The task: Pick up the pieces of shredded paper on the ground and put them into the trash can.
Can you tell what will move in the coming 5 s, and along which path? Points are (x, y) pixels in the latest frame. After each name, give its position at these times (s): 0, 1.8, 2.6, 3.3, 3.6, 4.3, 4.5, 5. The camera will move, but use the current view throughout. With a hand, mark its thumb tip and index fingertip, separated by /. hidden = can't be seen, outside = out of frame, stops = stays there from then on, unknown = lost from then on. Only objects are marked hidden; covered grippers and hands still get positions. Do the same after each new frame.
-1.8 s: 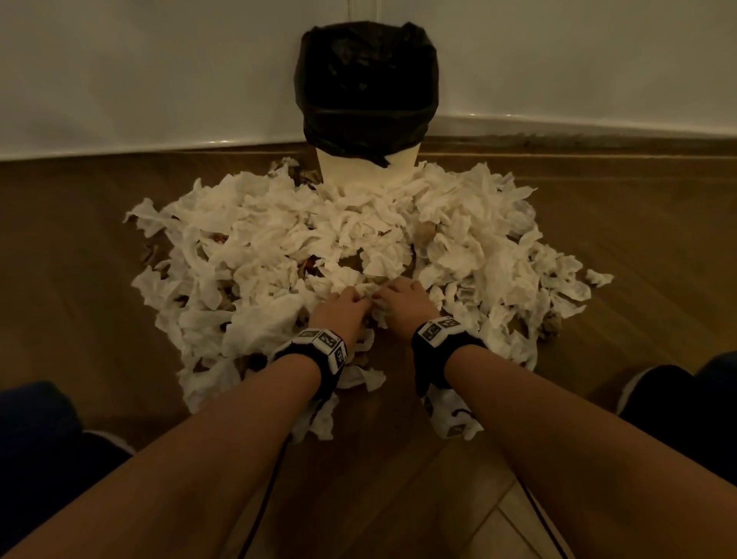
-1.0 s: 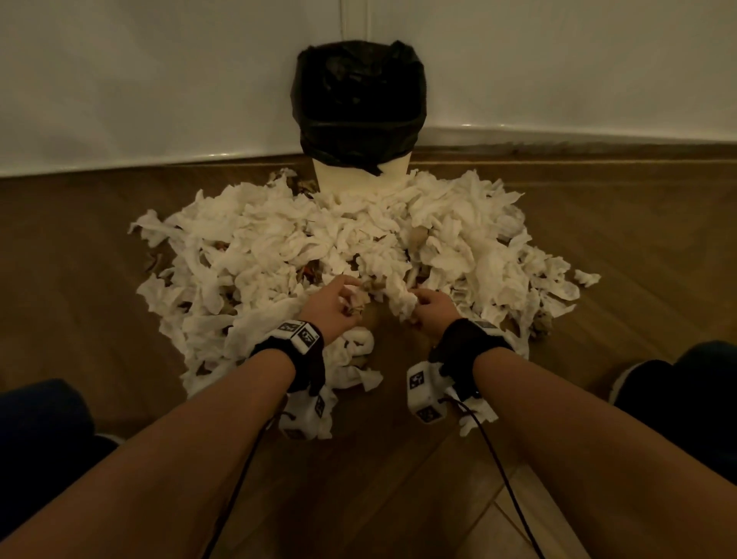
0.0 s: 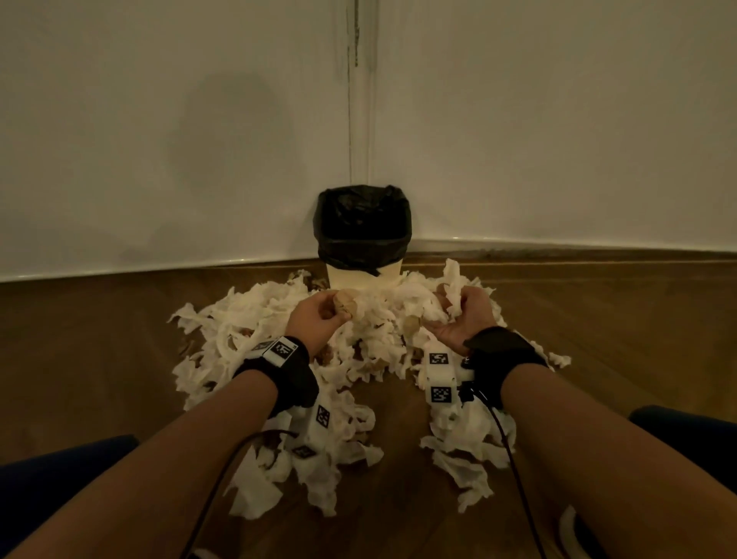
crumpled white paper piece: (453, 288) (355, 239) stops
long white paper strip: hidden hidden hidden (342, 376) (347, 380) (353, 384) (358, 377) (350, 355)
left hand: (348, 313)/(341, 294) (356, 224)/(356, 210) (352, 378)/(359, 372) (346, 409)/(348, 405) (339, 384)/(341, 377) (321, 368)/(334, 360) (335, 364)/(343, 367) (335, 351)/(341, 343)
right hand: (445, 299)/(454, 298) (397, 216)/(398, 208) (388, 363)/(383, 371) (377, 417)/(375, 415) (343, 446)/(360, 420) (395, 414)/(384, 416) (397, 402)/(395, 402) (406, 372)/(398, 358)

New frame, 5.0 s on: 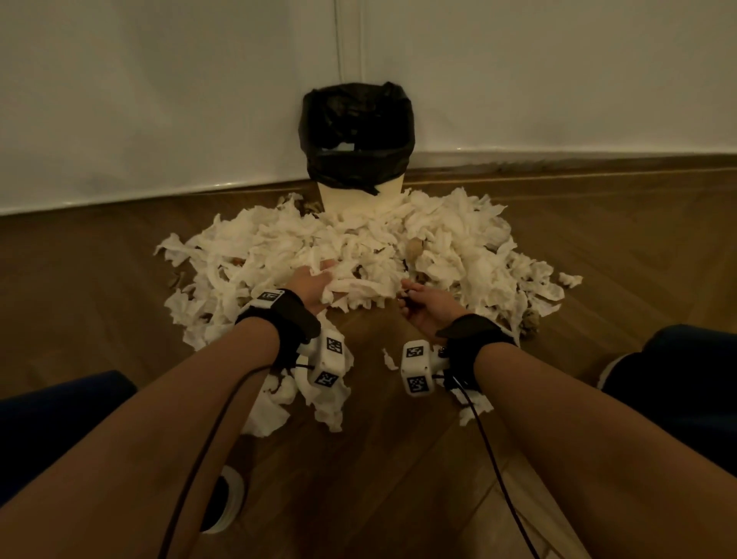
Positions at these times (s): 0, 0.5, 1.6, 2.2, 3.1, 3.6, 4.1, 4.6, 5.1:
long white paper strip: (349, 280) (329, 173) (327, 141) stops
tiny white paper sliver: (389, 361) (389, 361) (389, 361) (389, 361) (383, 358) (392, 347) (408, 302) (406, 253) (408, 127)
ragged white paper piece: hidden hidden hidden hidden (382, 279) (381, 303) (351, 286) (335, 247) (333, 158)
left hand: (332, 276)/(338, 267) (301, 120)/(325, 132) (333, 103)/(311, 105) (325, 230)/(344, 229) (378, 305)/(389, 282) (370, 308)/(373, 292) (335, 288)/(348, 271) (338, 251)/(331, 242) (327, 160)/(334, 150)
right hand: (409, 295)/(399, 281) (410, 159)/(405, 160) (395, 127)/(389, 126) (413, 248)/(409, 252) (382, 365)/(378, 353) (390, 352)/(386, 346) (411, 306)/(408, 301) (414, 252)/(406, 248) (410, 134)/(405, 132)

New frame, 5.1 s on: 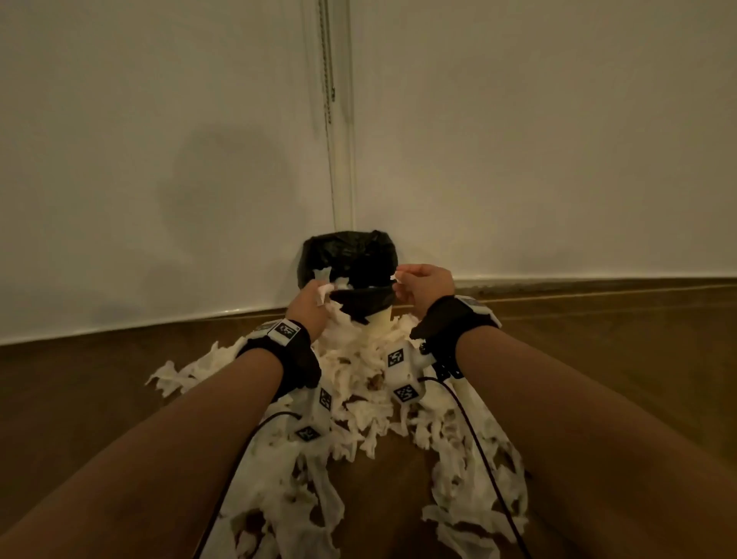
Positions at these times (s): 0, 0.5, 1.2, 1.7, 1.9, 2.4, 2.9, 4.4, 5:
tiny white paper sliver: (394, 277) (379, 242) hidden hidden hidden hidden hidden hidden hidden
ragged white paper piece: (332, 294) (345, 263) (371, 273) stops
white paper wad: hidden hidden hidden hidden hidden (453, 450) (451, 472) (434, 498) (376, 430)
torn white paper strip: hidden hidden hidden hidden hidden (475, 464) (489, 483) (503, 492) (473, 444)
left hand: (326, 298)/(333, 288) (339, 243)/(323, 224) (348, 255)/(339, 240) (366, 344)/(383, 344) (394, 392)/(407, 390) (446, 475)/(458, 451) (434, 464)/(436, 451) (429, 517)/(418, 483) (372, 438)/(377, 424)
right hand: (397, 277)/(393, 274) (385, 238)/(378, 239) (397, 262)/(385, 255) (469, 343)/(459, 349) (487, 383)/(478, 385) (469, 465)/(473, 452) (491, 472)/(486, 470) (497, 479)/(485, 463) (473, 449)/(460, 417)

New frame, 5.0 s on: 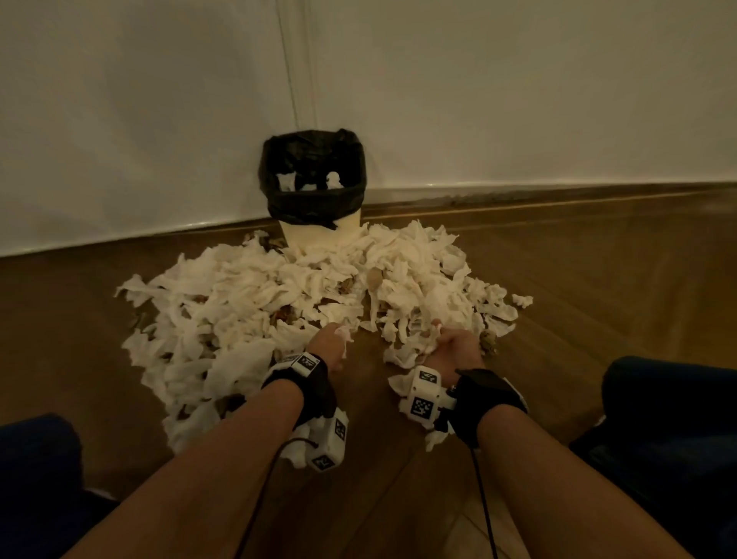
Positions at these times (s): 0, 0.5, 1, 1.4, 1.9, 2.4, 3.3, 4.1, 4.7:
white paper wad: (342, 333) (295, 221) (286, 140) (298, 169) hidden hidden hidden hidden hidden
torn white paper strip: (431, 340) (387, 250) (341, 163) (326, 178) (339, 181) stops
small crumpled white paper scrap: hidden (407, 380) (407, 380) (407, 380) (407, 380) (407, 380) (395, 363) (370, 322) (344, 279)
curved white paper scrap: (430, 412) (430, 412) (430, 412) (430, 412) (430, 412) (430, 412) (430, 412) (435, 387) (393, 299)
left hand: (337, 340)/(343, 328) (297, 229)/(307, 233) (274, 137)/(273, 141) (292, 171)/(301, 167) (309, 173)/(314, 163) (358, 273)/(368, 272) (386, 366)/(388, 348) (375, 348)/(380, 341) (326, 287)/(344, 271)
right hand: (429, 342)/(420, 318) (379, 248)/(376, 234) (331, 140)/(332, 148) (322, 170)/(325, 166) (333, 162)/(334, 172) (418, 280)/(414, 285) (399, 411)/(417, 385) (438, 377)/(426, 379) (397, 290)/(403, 284)

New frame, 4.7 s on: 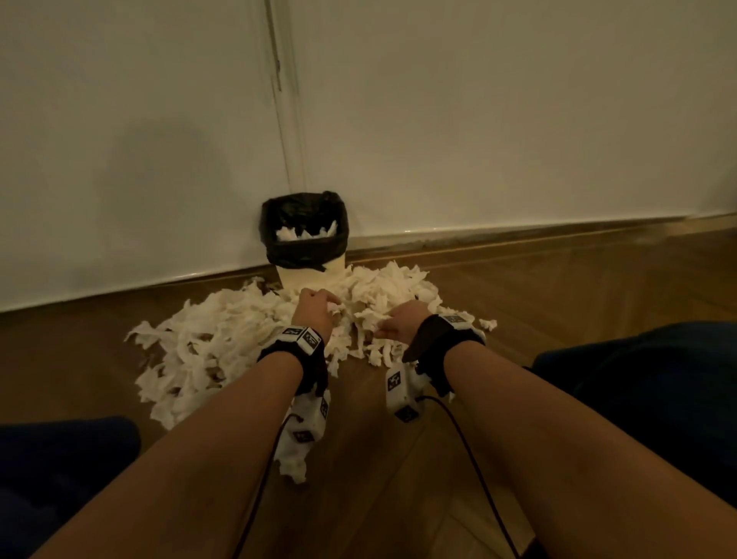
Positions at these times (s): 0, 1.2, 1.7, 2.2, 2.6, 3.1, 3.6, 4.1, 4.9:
small crumpled white paper scrap: (334, 308) (296, 205) (310, 228) hidden hidden hidden hidden hidden hidden
curved white paper scrap: (374, 320) (328, 216) (327, 228) stops
wide white paper shred: hidden hidden hidden (288, 447) (288, 447) (290, 438) (270, 432) (273, 419) (282, 353)
narrow white paper shred: hidden hidden hidden (293, 398) (293, 398) (291, 397) (292, 377) (298, 366) (350, 302)
left hand: (319, 315)/(334, 302) (288, 206)/(293, 201) (286, 216)/(296, 211) (290, 307)/(300, 307) (275, 412)/(272, 405) (303, 474)/(297, 451) (275, 452)/(277, 450) (272, 402)/(275, 423) (271, 348)/(277, 351)
right hand: (377, 313)/(382, 310) (325, 211)/(324, 209) (341, 221)/(335, 209) (341, 287)/(335, 295) (308, 373)/(303, 376) (299, 419)/(302, 411) (307, 391)/(314, 400) (307, 359)/(326, 371) (353, 296)/(344, 301)

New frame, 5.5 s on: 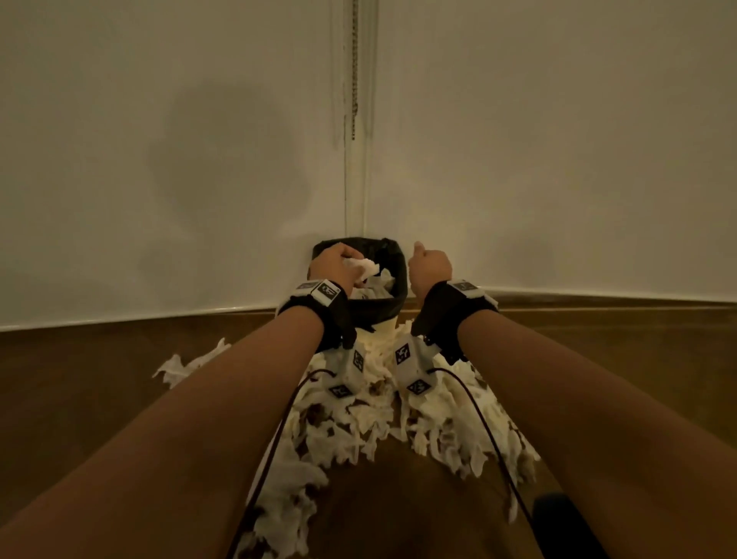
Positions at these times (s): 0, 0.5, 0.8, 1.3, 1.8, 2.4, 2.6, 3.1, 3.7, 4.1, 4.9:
wide white paper shred: (363, 270) (349, 273) (343, 275) (343, 275) (343, 275) (343, 275) (343, 275) (343, 275) (343, 275) (343, 275) hidden
narrow white paper shred: (390, 325) (380, 277) (377, 283) hidden hidden hidden hidden hidden hidden hidden hidden
small white paper scrap: outside outside outside outside outside outside outside outside (349, 557) (398, 469) (410, 270)
folded white paper piece: outside outside outside outside outside outside outside outside outside (207, 539) (348, 272)
left hand: (357, 265)/(363, 259) (348, 271)/(343, 254) (341, 278)/(351, 273) (296, 393)/(314, 390) (241, 545)/(241, 536) outside outside outside (239, 557)/(233, 550) (269, 459)/(259, 455) (346, 257)/(344, 257)
right hand: (419, 245)/(411, 266) (384, 257)/(381, 254) unknown

